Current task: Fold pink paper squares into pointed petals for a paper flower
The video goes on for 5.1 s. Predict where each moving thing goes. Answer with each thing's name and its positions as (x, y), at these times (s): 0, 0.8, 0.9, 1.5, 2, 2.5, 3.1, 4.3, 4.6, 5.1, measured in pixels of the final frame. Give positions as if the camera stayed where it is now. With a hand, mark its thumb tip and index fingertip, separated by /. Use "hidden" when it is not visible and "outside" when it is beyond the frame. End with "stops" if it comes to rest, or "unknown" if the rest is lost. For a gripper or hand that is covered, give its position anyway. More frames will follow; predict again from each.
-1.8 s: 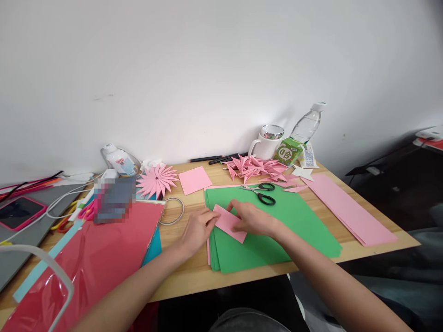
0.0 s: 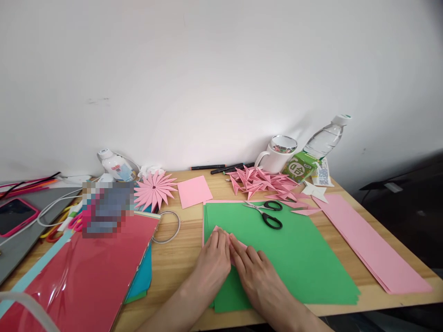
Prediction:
folded pink paper square: (228, 241) (235, 249) (234, 248) (231, 242) (214, 230) (210, 221) (212, 223) (205, 214) (207, 216) (201, 220)
black-handled scissors: (264, 211) (264, 211) (264, 211) (264, 211) (264, 211) (264, 211) (264, 211) (264, 211) (261, 213) (226, 222)
left hand: (223, 251)/(228, 235) (213, 244)/(225, 231) (214, 244)/(224, 233) (226, 240)/(222, 244) (220, 225)/(216, 231) (206, 207)/(207, 204) (211, 209)/(212, 206) (205, 210)/(203, 211) (207, 214)/(205, 216) (202, 212)/(201, 216)
right hand: (248, 271)/(229, 245) (263, 268)/(249, 258) (253, 253)/(250, 249) (236, 225)/(235, 224) (217, 225)/(221, 199) (214, 223)/(218, 223) (219, 221)/(213, 210) (287, 220)/(269, 210) (276, 218)/(266, 211) (222, 242)/(212, 217)

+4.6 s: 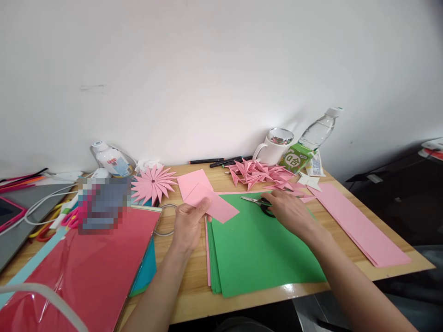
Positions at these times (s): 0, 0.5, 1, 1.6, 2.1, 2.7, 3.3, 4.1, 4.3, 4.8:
folded pink paper square: (212, 203) (206, 207) (211, 211) (213, 212) (212, 213) (218, 214) (226, 231) (214, 213) stops
black-handled scissors: (260, 203) (231, 208) (233, 217) (232, 218) (231, 217) (234, 213) (236, 211) (235, 215) (236, 218) (235, 219)
left hand: (213, 201)/(210, 204) (208, 199)/(205, 204) (211, 201)/(210, 209) (214, 202)/(213, 207) (214, 202)/(213, 206) (219, 208)/(223, 204) (226, 221)/(231, 228) (217, 203)/(214, 210) stops
right hand: (275, 206)/(266, 201) (229, 227)/(217, 205) (228, 229)/(222, 218) (223, 232)/(221, 219) (224, 232)/(221, 220) (224, 229)/(224, 212) (231, 219)/(230, 204) (228, 235)/(227, 215) (226, 242)/(226, 217) (224, 245)/(224, 218)

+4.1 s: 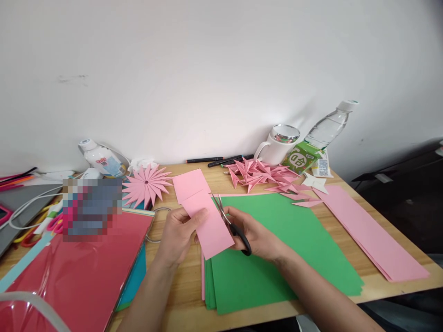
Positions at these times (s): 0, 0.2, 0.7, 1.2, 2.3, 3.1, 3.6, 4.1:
left hand: (211, 211)/(209, 218) (212, 212)/(208, 222) (212, 211)/(209, 219) (212, 211)/(209, 220) (204, 203)/(204, 220) (207, 211)/(205, 217) stops
right hand: (223, 251)/(223, 225) (221, 259)/(222, 227) (218, 261)/(220, 227) (217, 258)/(222, 230) (218, 257)/(223, 232) (217, 265)/(219, 234) (215, 261)/(221, 237) (213, 254)/(223, 237)

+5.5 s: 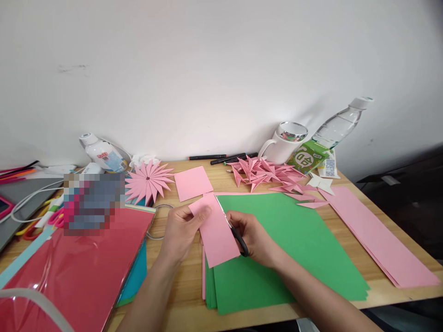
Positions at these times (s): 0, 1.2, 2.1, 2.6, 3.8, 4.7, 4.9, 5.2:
folded pink paper square: (215, 230) (219, 236) (214, 221) (211, 213) (204, 204) (204, 210) (205, 205) (206, 205)
black-handled scissors: (234, 231) (235, 231) (244, 198) (236, 193) (244, 203) stops
left hand: (212, 209)/(210, 219) (210, 206)/(208, 229) (200, 202)/(205, 222) (203, 199)/(208, 208) (210, 204)/(198, 186) (213, 206)/(192, 182) (213, 206)/(194, 182) (207, 209)/(200, 188)
right hand: (217, 247)/(228, 235) (218, 253)/(226, 233) (251, 198)/(244, 189) (240, 194)/(232, 189) (215, 208)/(206, 199) (212, 220)/(196, 207) (210, 218)/(199, 200) (215, 205)/(209, 205)

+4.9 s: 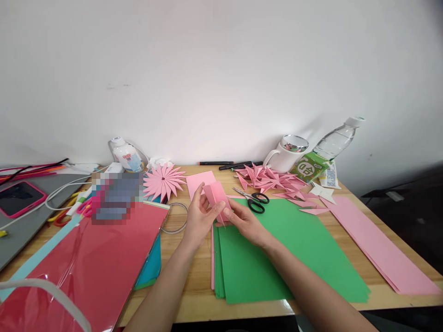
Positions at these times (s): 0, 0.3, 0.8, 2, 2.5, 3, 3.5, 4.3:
folded pink paper square: (217, 201) (218, 202) (224, 203) (231, 206) (225, 210) (219, 208) stops
left hand: (225, 202)/(207, 182) (219, 205)/(212, 187) (222, 206)/(222, 191) (234, 213)/(227, 189) (228, 206)/(225, 203) (220, 201)/(217, 197) stops
right hand: (223, 211)/(212, 197) (227, 202)/(220, 203) (233, 196)/(231, 204) (234, 200)/(236, 194) (227, 206)/(224, 198) (224, 212)/(224, 201) (226, 208)/(225, 207) (226, 208)/(225, 208)

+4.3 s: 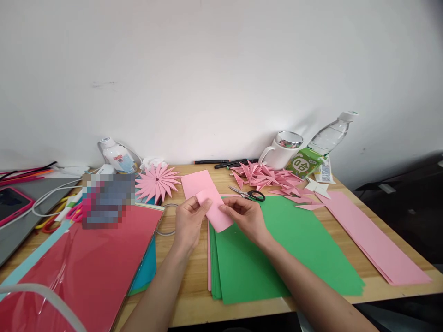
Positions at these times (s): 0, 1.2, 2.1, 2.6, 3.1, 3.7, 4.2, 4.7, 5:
folded pink paper square: (215, 209) (218, 211) (218, 212) (217, 214) (218, 212) (222, 206) (221, 205) (223, 201) (223, 201)
left hand: (215, 200)/(212, 196) (221, 207)/(214, 216) (213, 200)/(211, 201) (209, 199)/(206, 202) (204, 193)/(210, 200) (220, 203)/(226, 213) (221, 204)/(219, 218) (228, 210)/(227, 214) (228, 211)/(227, 214)
right hand: (220, 209)/(221, 208) (222, 205)/(226, 211) (221, 207)/(226, 212) (219, 209)/(224, 214) (221, 207)/(225, 212) (226, 204)/(230, 207) (226, 202)/(229, 207) (228, 198)/(231, 204) (228, 199)/(231, 204)

